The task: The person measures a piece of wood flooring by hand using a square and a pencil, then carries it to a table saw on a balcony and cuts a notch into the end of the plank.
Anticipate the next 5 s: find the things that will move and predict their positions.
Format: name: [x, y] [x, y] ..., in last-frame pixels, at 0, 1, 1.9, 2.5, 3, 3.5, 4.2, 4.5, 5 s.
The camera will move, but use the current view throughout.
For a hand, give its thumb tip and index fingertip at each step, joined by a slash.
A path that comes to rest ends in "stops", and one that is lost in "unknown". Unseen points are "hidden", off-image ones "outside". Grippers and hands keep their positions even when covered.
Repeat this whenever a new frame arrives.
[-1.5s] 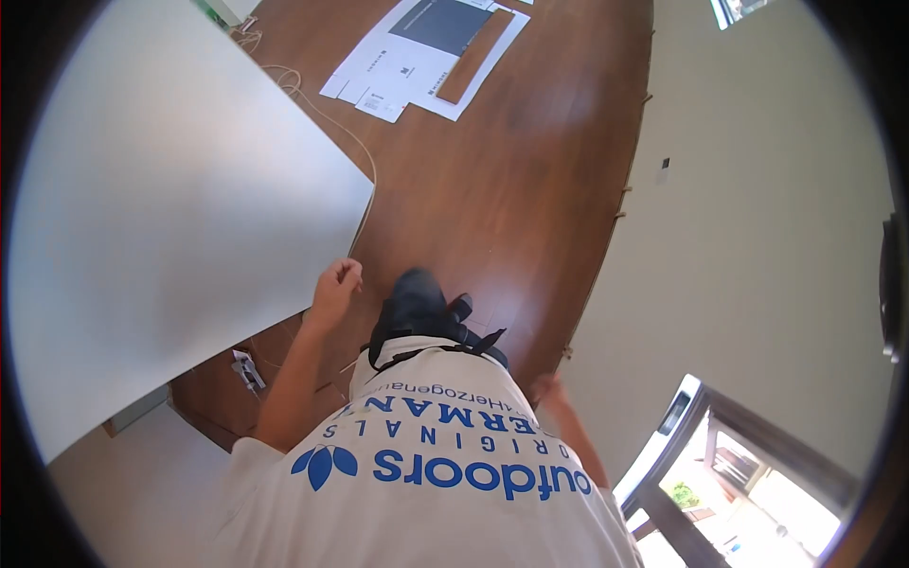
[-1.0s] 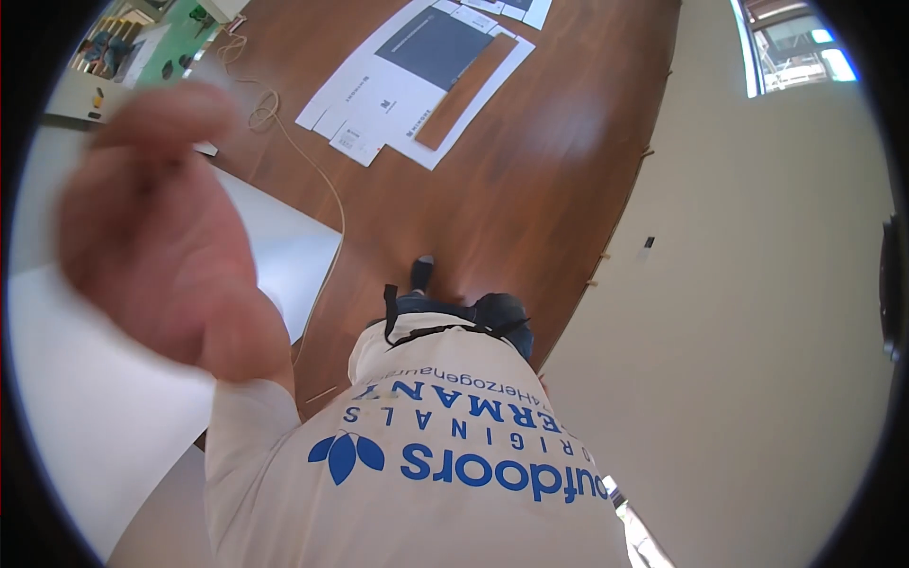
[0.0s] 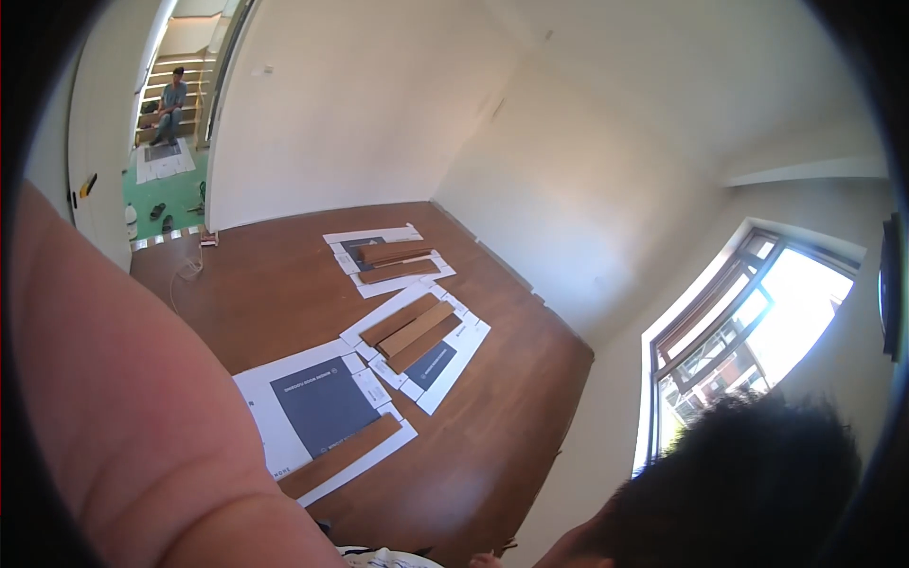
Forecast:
red pencil: [506, 547] [603, 188] [544, 421] [510, 499] hidden hidden [412, 294] [408, 303] [400, 318]
left hand: [468, 335]/[473, 288] [672, 300]/[687, 275] [468, 287]/[475, 255] [308, 490]/[304, 483] [290, 472]/[287, 474] [247, 286]/[248, 287] [270, 293]/[270, 298] [274, 249]/[274, 252] [326, 223]/[326, 226]
right hand: [462, 541]/[463, 537] [604, 195]/[590, 189] [489, 481]/[486, 484] [487, 514]/[491, 515] [435, 360]/[435, 364] [418, 395]/[416, 397] [413, 292]/[412, 295] [394, 320]/[390, 324] [385, 310]/[389, 317]

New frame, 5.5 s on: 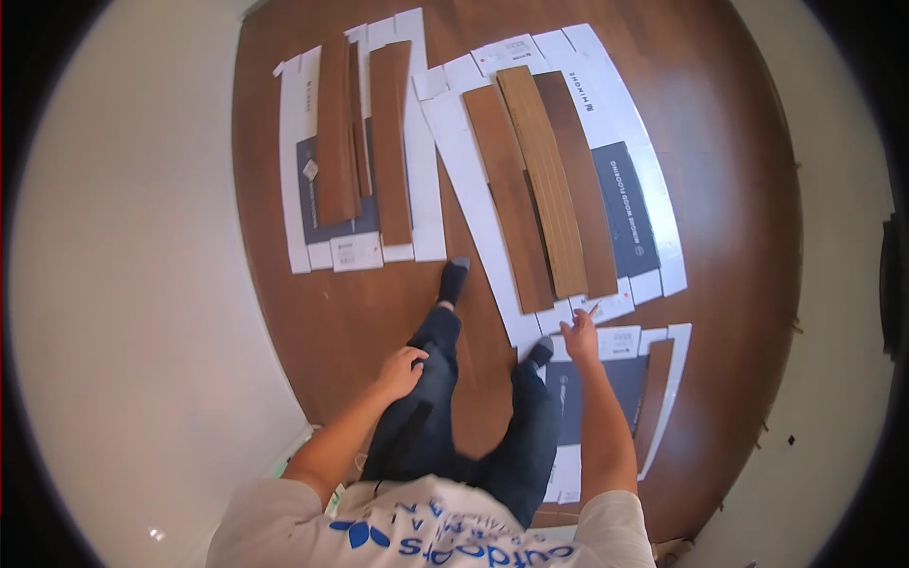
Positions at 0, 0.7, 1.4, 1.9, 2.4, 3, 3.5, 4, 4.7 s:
long brown wood flooring plank: [507, 199] [508, 180] [542, 250] [564, 484] [685, 437] [722, 466] [734, 499] [721, 540] outside
red pencil: [591, 312] [551, 249] [590, 297] [622, 524] hidden hidden hidden hidden outside
left hand: [420, 364]/[425, 355] [425, 319]/[428, 316] [433, 320]/[436, 319] [610, 491]/[599, 467] [723, 478]/[707, 461] [755, 486]/[752, 472] [747, 523]/[749, 510] [730, 550]/[734, 538] outside
right hand: [561, 323]/[576, 311] [525, 257]/[549, 240] [576, 289]/[570, 303] [605, 535]/[598, 530] [603, 567]/[600, 565] outside outside outside outside

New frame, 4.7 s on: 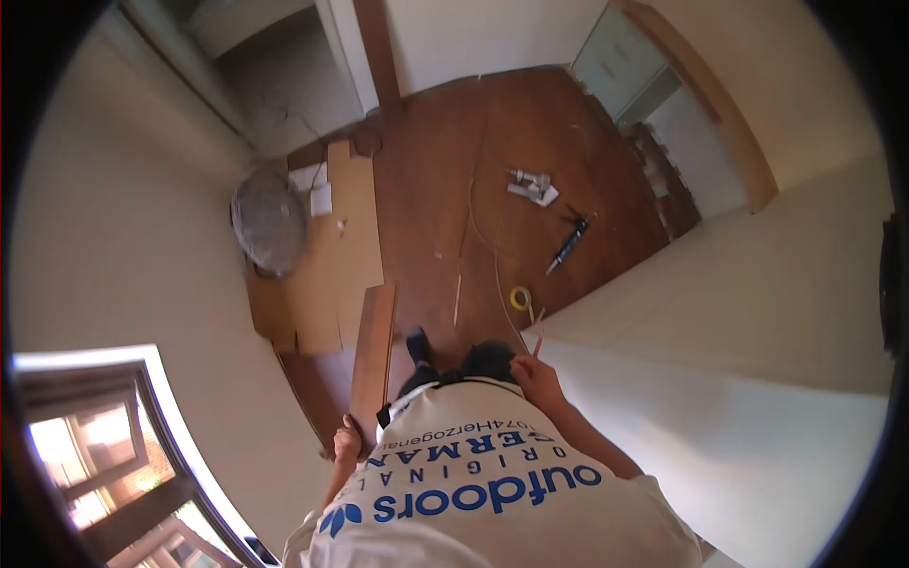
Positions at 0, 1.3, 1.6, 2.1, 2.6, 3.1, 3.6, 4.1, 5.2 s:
long brown wood flooring plank: [368, 398] [485, 95] [524, 78] [588, 75] [620, 112] [590, 127] [583, 127] [587, 122] [595, 136]
red pencil: [535, 349] [555, 93] [575, 94] hidden hidden hidden [621, 174] hidden [639, 236]
left hand: [352, 415]/[351, 430] [458, 71]/[444, 91] [512, 50]/[496, 66] [582, 45]/[566, 49] [639, 102]/[629, 104] [605, 122]/[596, 122] [597, 122]/[590, 123] [592, 120]/[593, 120] [635, 168]/[648, 173]
right hand: [516, 367]/[517, 363] [541, 90]/[542, 96] [565, 89]/[565, 97] [607, 94]/[601, 97] [572, 106]/[567, 106] [611, 158]/[607, 157] [617, 171]/[614, 173] [610, 179]/[608, 181] [638, 229]/[643, 236]

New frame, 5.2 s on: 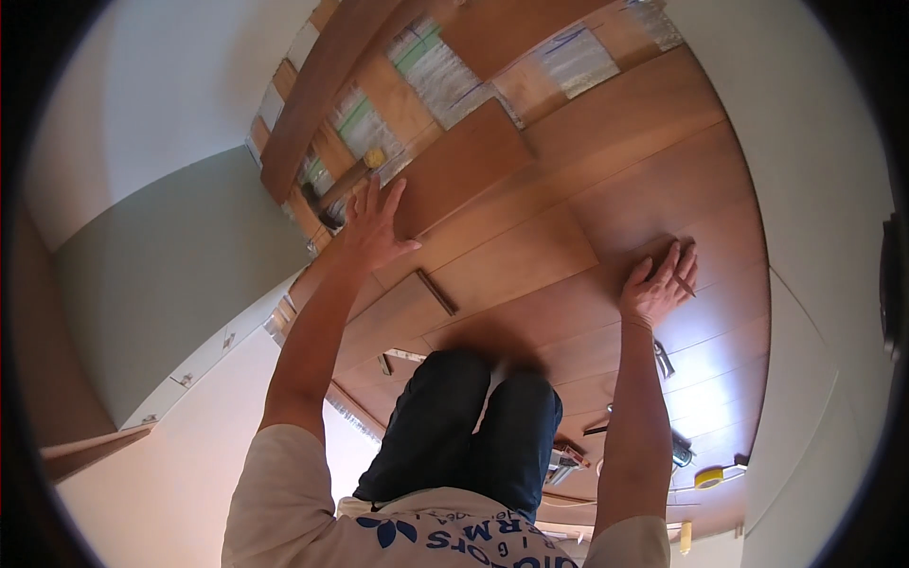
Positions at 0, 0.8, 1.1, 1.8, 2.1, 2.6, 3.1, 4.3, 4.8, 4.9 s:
long brown wood flooring plank: [381, 315] [381, 315] [381, 315] [381, 315] [381, 315] [381, 315] [381, 315] [369, 316] [326, 280] [326, 282]
red pencil: [685, 285] [687, 292] [688, 293] [687, 293] [686, 293] [690, 289] [699, 256] [524, 268] [501, 245] [495, 238]
left hand: [413, 242]/[401, 180] [413, 247]/[407, 190] [411, 247]/[407, 189] [415, 246]/[409, 188] [414, 246]/[409, 188] [414, 245]/[408, 186] [380, 406]/[368, 381] [335, 358]/[339, 350] [301, 324]/[306, 317] [299, 326]/[305, 318]
right hand: [651, 257]/[678, 241] [656, 261]/[681, 247] [655, 262]/[682, 248] [655, 262]/[682, 248] [655, 262]/[681, 248] [656, 261]/[682, 246] [665, 240]/[690, 225] [484, 254]/[513, 233] [409, 210]/[431, 204] [402, 209]/[417, 207]

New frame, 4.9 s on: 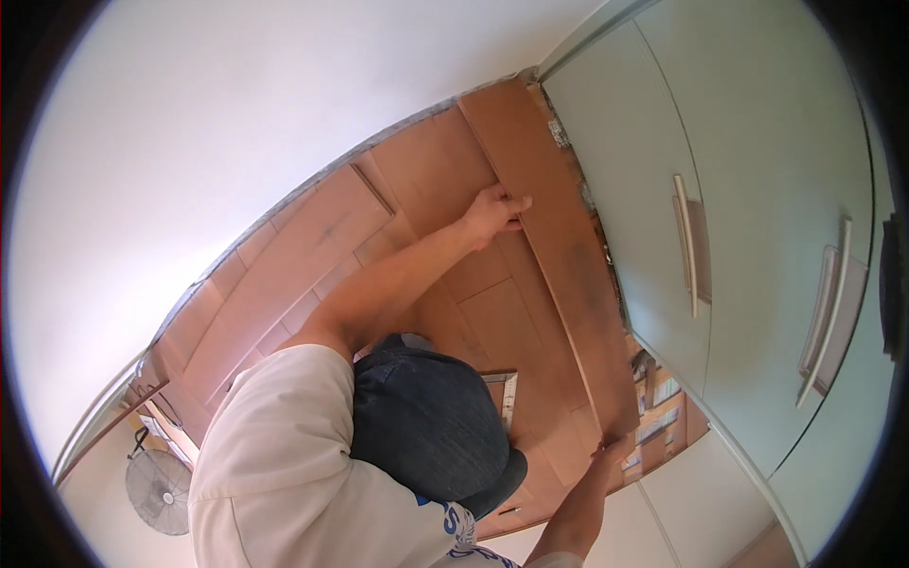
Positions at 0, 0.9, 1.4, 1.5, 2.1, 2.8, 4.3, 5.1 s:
long brown wood flooring plank: [565, 251] [548, 248] [561, 247] [563, 250] [565, 256] [561, 254] [557, 246] [524, 326]
red pencil: [596, 467] [619, 454] [620, 362] [619, 357] [602, 251] [598, 250] [588, 312] [490, 416]
metal try square: [508, 398] [508, 398] [508, 398] [508, 398] [508, 398] [508, 398] [508, 398] [465, 416]
left hand: [529, 195]/[525, 192] [516, 173]/[507, 177] [514, 169]/[504, 173] [513, 169]/[503, 173] [514, 168]/[504, 173] [516, 167]/[504, 172] [513, 166]/[503, 171] [445, 234]/[464, 244]
right hand: [626, 433]/[618, 427] [616, 428]/[613, 428] [618, 359]/[618, 348] [619, 342]/[616, 330] [602, 251]/[603, 246] [596, 253]/[599, 250] [571, 320]/[576, 309] [471, 427]/[478, 416]

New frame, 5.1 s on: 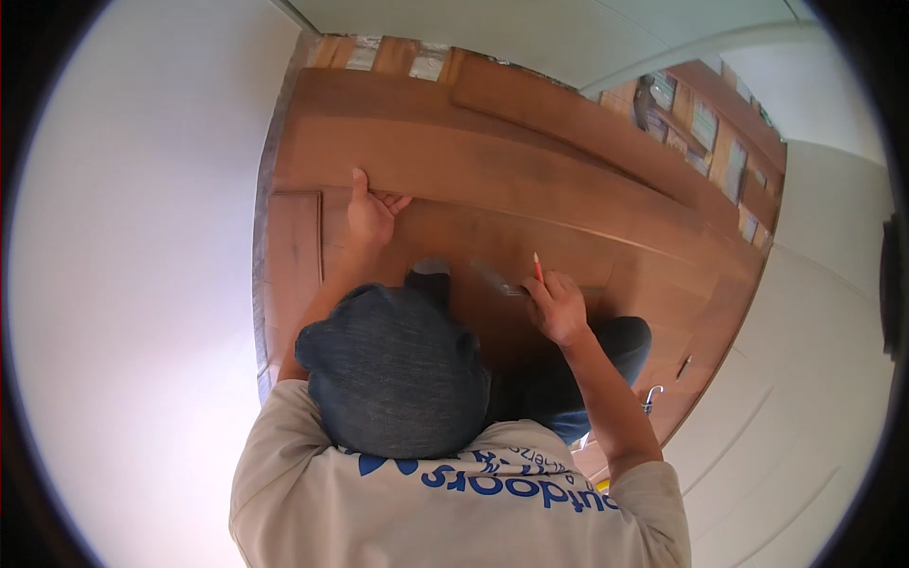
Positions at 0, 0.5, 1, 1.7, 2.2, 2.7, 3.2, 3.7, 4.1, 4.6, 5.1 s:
long brown wood flooring plank: [504, 177] [537, 236] [550, 242] [540, 241] stops
red pencil: [538, 270] [555, 317] [537, 284] [582, 269] [585, 265] [579, 260] [547, 238] [543, 231] [540, 228] [535, 243] [531, 264]
metal try square: [517, 290] [551, 345] [556, 307] [528, 241] [528, 236] [531, 231] stops
left hand: [355, 169]/[385, 165] [430, 208]/[451, 213] [496, 310]/[514, 291] [469, 270]/[484, 255] [470, 264]/[487, 252] [485, 266]/[519, 247] [489, 269]/[522, 246] unknown
right hand: [534, 296]/[526, 278] [550, 336]/[545, 325] [545, 303]/[537, 294] [572, 293]/[569, 273] [572, 288]/[572, 269] [573, 280]/[582, 256] [542, 251]/[551, 229] [538, 244]/[549, 223] [534, 241]/[545, 222] [531, 252]/[540, 235] [533, 266]/[533, 255]

